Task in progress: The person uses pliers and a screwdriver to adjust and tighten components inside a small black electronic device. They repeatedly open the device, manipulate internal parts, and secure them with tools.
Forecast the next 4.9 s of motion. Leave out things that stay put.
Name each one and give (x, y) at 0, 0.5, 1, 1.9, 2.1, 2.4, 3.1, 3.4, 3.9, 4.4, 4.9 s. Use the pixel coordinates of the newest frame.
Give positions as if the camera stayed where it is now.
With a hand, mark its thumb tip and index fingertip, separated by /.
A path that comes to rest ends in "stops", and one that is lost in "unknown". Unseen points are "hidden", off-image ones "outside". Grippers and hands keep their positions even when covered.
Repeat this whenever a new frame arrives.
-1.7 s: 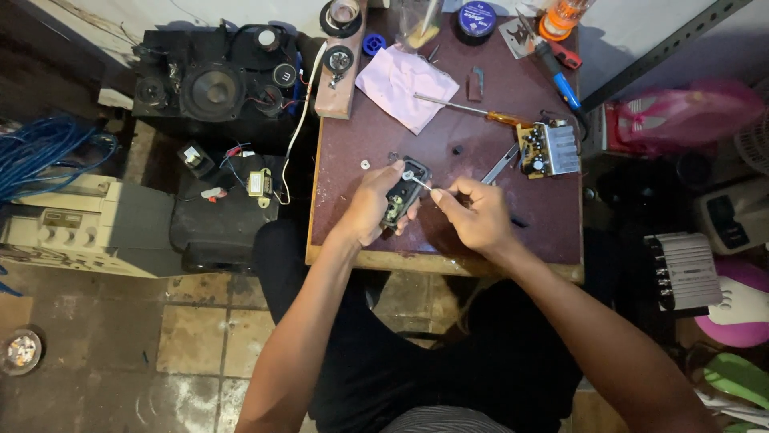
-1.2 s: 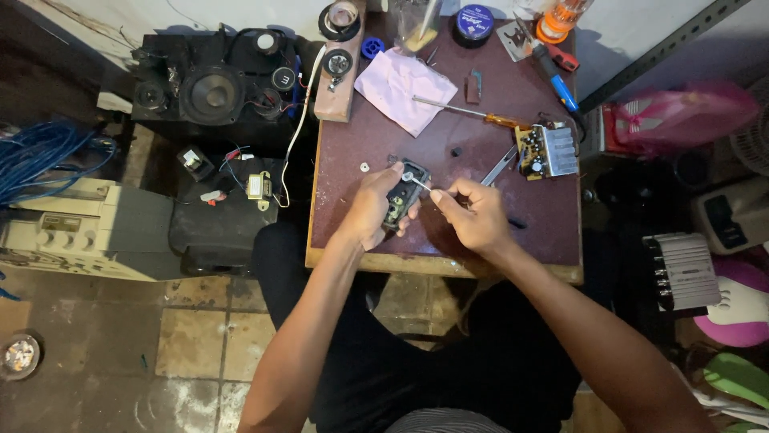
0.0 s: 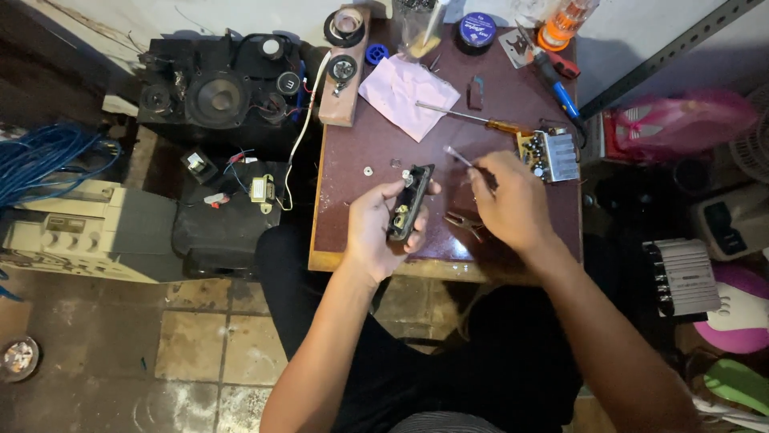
small black electronic device: (410, 203) (411, 201) (411, 199) (405, 203) (406, 204) (406, 204) (426, 211) (430, 212) (435, 219) (440, 212) (441, 217)
small screwdriver with clear and red handle: (466, 162) (470, 187) (476, 189) stops
pliers with black and red handles: (471, 226) (471, 226) (479, 225) (485, 221) (480, 220) (477, 220) (457, 240) (459, 239) (473, 237) stops
left hand: (400, 178)/(430, 190) (401, 183)/(421, 176) (386, 191)/(421, 169) (372, 178)/(433, 175) (371, 180)/(434, 171) (372, 178)/(434, 170) (402, 184)/(451, 208) (412, 193)/(452, 202) (429, 200)/(444, 203) (423, 207)/(442, 192) (428, 208)/(442, 201)
right hand: (473, 173)/(475, 169) (468, 203)/(477, 191) (474, 237)/(484, 221) (495, 216)/(476, 205) (484, 223)/(466, 204) (482, 235)/(465, 204) (463, 256)/(446, 243) (460, 250)/(446, 247) (477, 254)/(477, 267) (471, 250)/(461, 251) (473, 254)/(464, 259)

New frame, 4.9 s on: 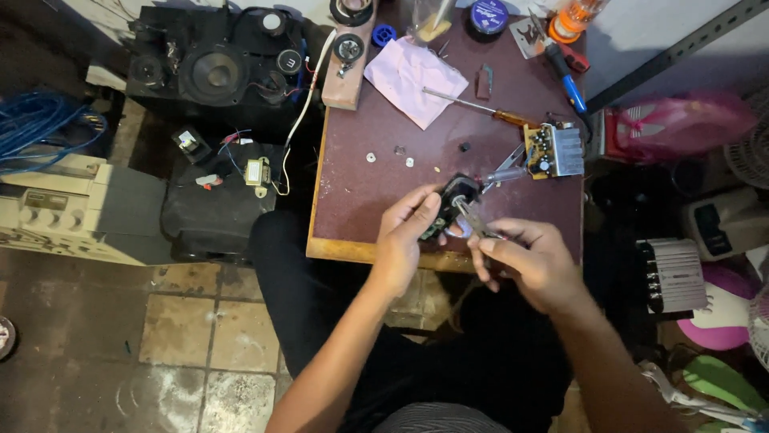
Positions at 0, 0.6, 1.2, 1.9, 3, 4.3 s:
small black electronic device: (449, 206) (448, 207) (464, 205) (455, 223) (441, 238) (441, 240)
pliers with black and red handles: (482, 231) (470, 236) (503, 211) (494, 222) (485, 233) (484, 228)
left hand: (437, 196)/(451, 189) (444, 190)/(451, 181) (460, 205)/(469, 193) (450, 211)/(460, 205) (456, 211)/(464, 218) (443, 203)/(459, 210)
right hand: (481, 245)/(471, 250) (468, 249)/(452, 238) (464, 211)/(495, 201) (480, 207)/(482, 200) (460, 225)/(475, 213) (454, 227)/(472, 222)

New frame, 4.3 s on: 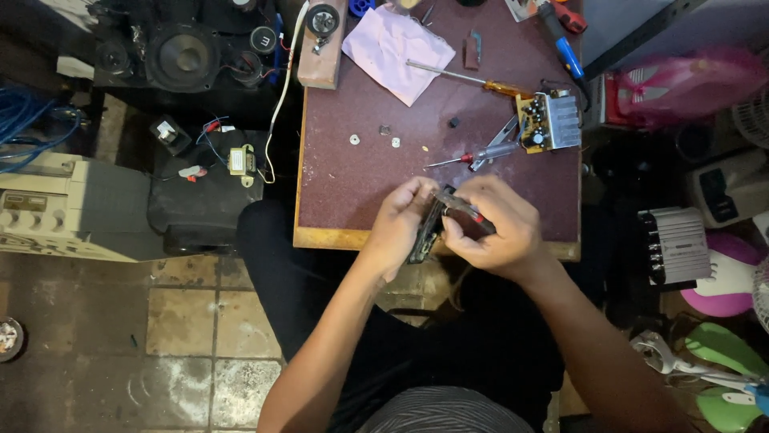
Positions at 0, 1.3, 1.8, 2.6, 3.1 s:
small black electronic device: (429, 225) (430, 201) (426, 195) (448, 206) (455, 211)
pliers with black and red handles: (470, 212) (463, 194) (477, 194) (500, 187) (507, 192)
left hand: (429, 186)/(447, 193) (437, 194)/(445, 199) (433, 203)/(440, 184) (461, 220)/(425, 171) (466, 224)/(430, 177)
right hand: (438, 212)/(458, 206) (442, 194)/(450, 184) (446, 195)/(453, 186) (458, 195)/(466, 184) (464, 195)/(481, 180)

